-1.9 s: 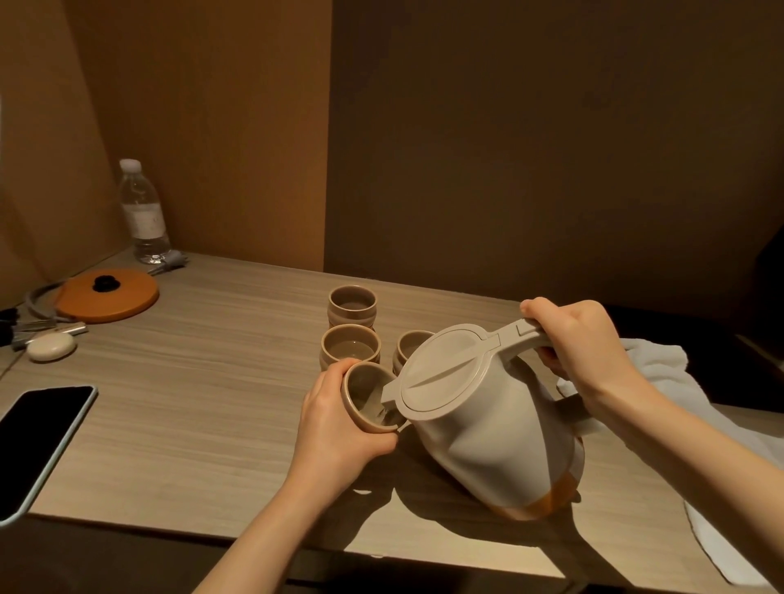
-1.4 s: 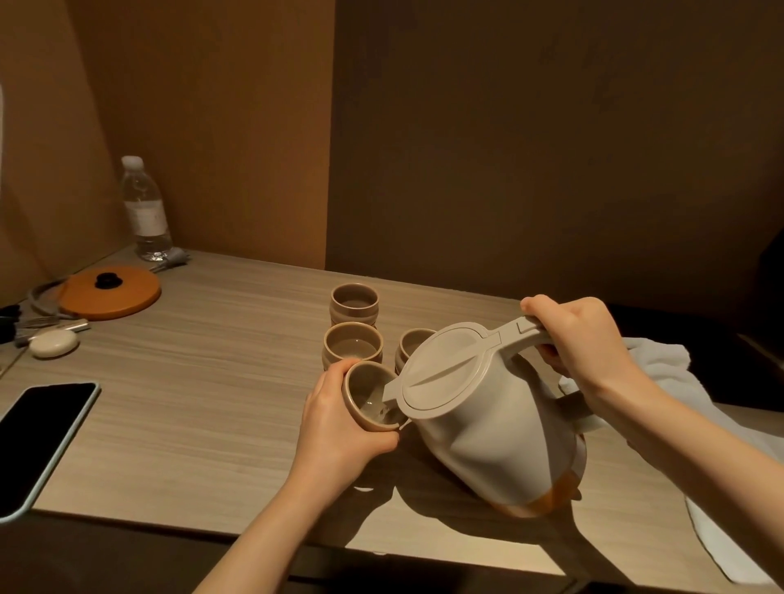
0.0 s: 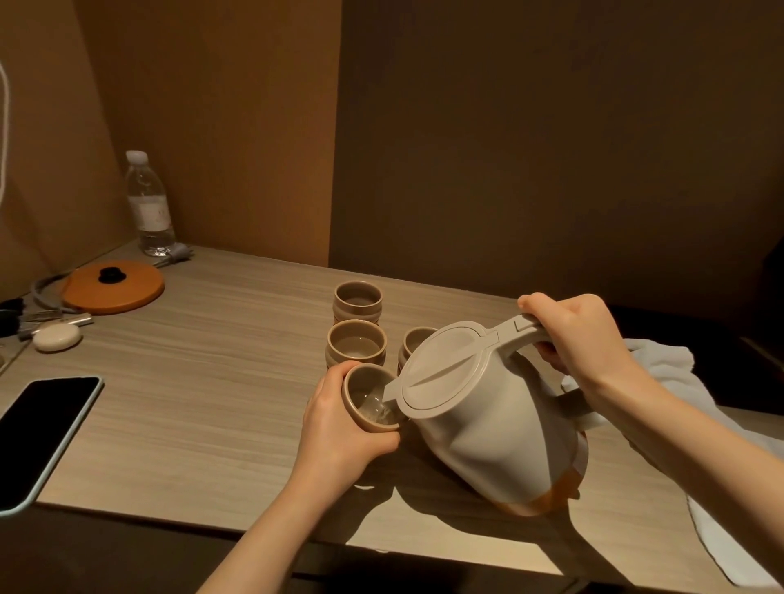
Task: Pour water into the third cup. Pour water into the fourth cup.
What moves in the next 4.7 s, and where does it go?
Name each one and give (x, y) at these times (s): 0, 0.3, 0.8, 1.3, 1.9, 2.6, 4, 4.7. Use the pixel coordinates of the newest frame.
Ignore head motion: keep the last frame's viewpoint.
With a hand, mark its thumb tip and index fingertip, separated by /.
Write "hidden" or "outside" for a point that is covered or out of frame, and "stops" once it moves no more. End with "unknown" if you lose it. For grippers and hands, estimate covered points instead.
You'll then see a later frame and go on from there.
white kettle with orange bottom: (495, 419) (494, 420) (493, 420) (493, 420) (492, 421) (509, 425) (557, 424) (561, 406)
beige ribbed ceramic cup: (371, 400) (370, 401) (368, 403) (368, 404) (368, 404) (381, 403) (448, 328) (433, 298)
left hand: (401, 439)/(370, 366) (400, 441)/(369, 367) (399, 442)/(368, 372) (400, 442)/(369, 373) (399, 444)/(368, 374) (415, 441)/(376, 368) (476, 344)/(437, 287) (451, 297)/(418, 270)
right hand: (520, 298)/(534, 347) (517, 299)/(532, 347) (513, 299)/(525, 348) (515, 298)/(529, 348) (512, 299)/(525, 349) (546, 309)/(564, 357) (661, 349)/(645, 378) (663, 341)/(649, 364)

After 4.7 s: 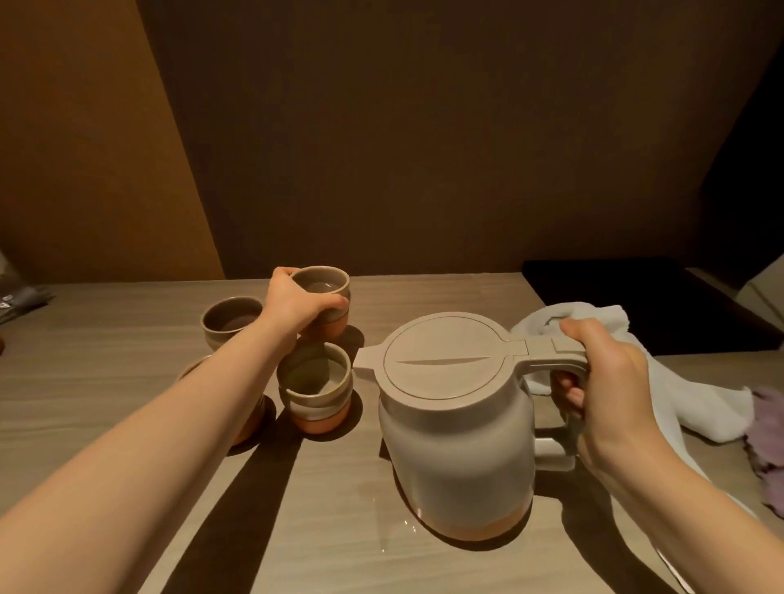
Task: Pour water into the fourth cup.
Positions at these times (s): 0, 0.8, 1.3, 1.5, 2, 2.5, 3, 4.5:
white kettle with orange bottom: (456, 426) (458, 426) (455, 427) (453, 426) (450, 426) (441, 435) (413, 499) (359, 524)
beige ribbed ceramic cup: (322, 301) (326, 316) stops
brownish ribbed ceramic cup: (230, 321) (230, 321) (230, 321) (230, 321) (241, 327) (214, 300) (179, 313) (188, 486)
left hand: (345, 296)/(302, 270) (341, 311)/(300, 279) (265, 313)/(241, 288) (265, 320)/(235, 286) (262, 342)/(215, 317) (241, 306)/(189, 273) (219, 314)/(164, 266) (255, 525)/(200, 422)
right hand: (568, 320)/(551, 357) (570, 321)/(559, 360) (561, 323)/(546, 360) (561, 321)/(550, 362) (556, 318)/(549, 361) (548, 323)/(542, 381) (524, 360)/(516, 430) (441, 346)/(453, 448)

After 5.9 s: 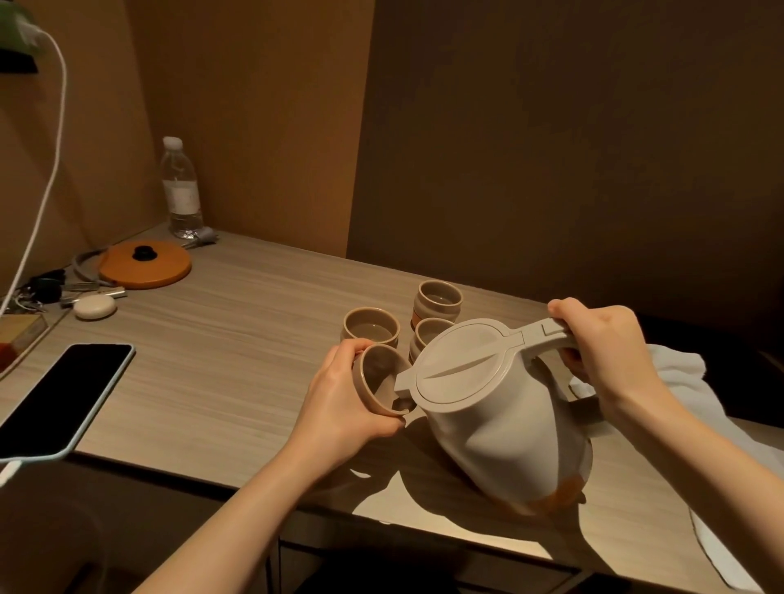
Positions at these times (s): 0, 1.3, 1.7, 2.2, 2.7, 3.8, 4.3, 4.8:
white kettle with orange bottom: (500, 416) (491, 413) (490, 412) (489, 413) (487, 412) (482, 411) stops
brownish ribbed ceramic cup: (380, 382) (371, 386) (371, 387) (369, 388) (368, 389) (364, 391) stops
left hand: (407, 423)/(381, 344) (399, 428)/(371, 349) (396, 430)/(370, 346) (397, 428)/(369, 346) (395, 428)/(367, 350) (391, 429)/(365, 354) stops
right hand: (551, 301)/(555, 354) (529, 293)/(534, 343) (524, 291)/(532, 342) (523, 292)/(532, 342) (519, 290)/(528, 342) (509, 288)/(519, 337) (503, 286)/(513, 336) (499, 285)/(514, 336)

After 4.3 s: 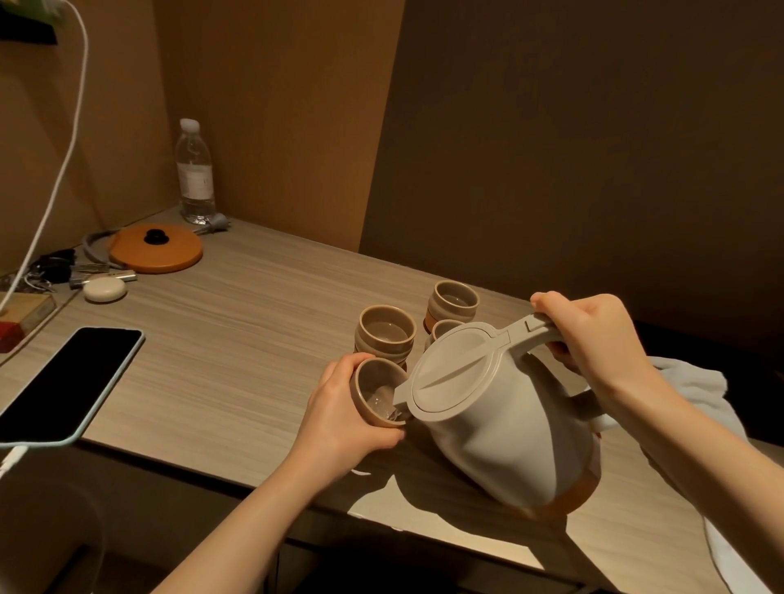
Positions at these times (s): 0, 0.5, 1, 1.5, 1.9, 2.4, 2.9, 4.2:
white kettle with orange bottom: (503, 421) (501, 421) (500, 419) (500, 419) (501, 419) (510, 417) (526, 415) (546, 418)
brownish ribbed ceramic cup: (379, 394) (378, 395) (376, 396) (376, 395) (377, 395) (387, 396) (400, 394) (413, 396)
left hand: (406, 435)/(379, 358) (405, 438)/(379, 360) (404, 436)/(377, 360) (403, 436)/(378, 359) (405, 436)/(379, 360) (415, 439)/(390, 361) (429, 437)/(402, 359) (446, 437)/(412, 363)
right hand: (535, 293)/(545, 346) (530, 292)/(545, 346) (526, 290)/(536, 344) (524, 290)/(533, 343) (525, 289)/(534, 342) (526, 289)/(533, 337) (541, 283)/(553, 334) (567, 282)/(578, 338)

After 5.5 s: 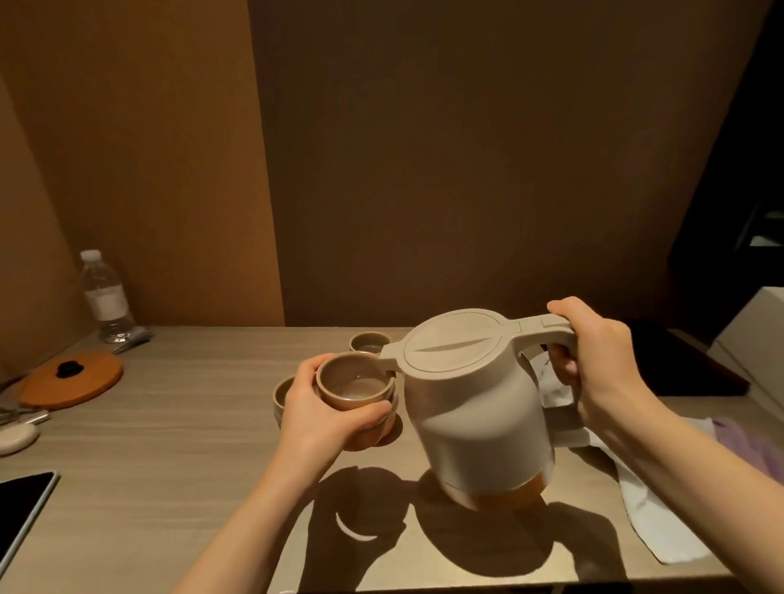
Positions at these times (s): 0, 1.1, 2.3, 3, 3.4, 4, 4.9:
white kettle with orange bottom: (478, 410) (449, 360) (462, 360) (471, 373) (461, 363) (443, 367) (448, 368)
brownish ribbed ceramic cup: (356, 394) (320, 334) (315, 348) stops
left hand: (391, 410)/(344, 356) (334, 334)/(305, 312) (363, 281)/(344, 287) (424, 317)/(443, 330) (430, 309)/(431, 321) (425, 328)/(420, 334) (428, 326)/(404, 333)
right hand: (551, 301)/(555, 347) (512, 286)/(504, 310) (536, 285)/(531, 312) (549, 302)/(542, 326) (533, 306)/(524, 324) (505, 322)/(494, 335) (513, 322)/(492, 334)

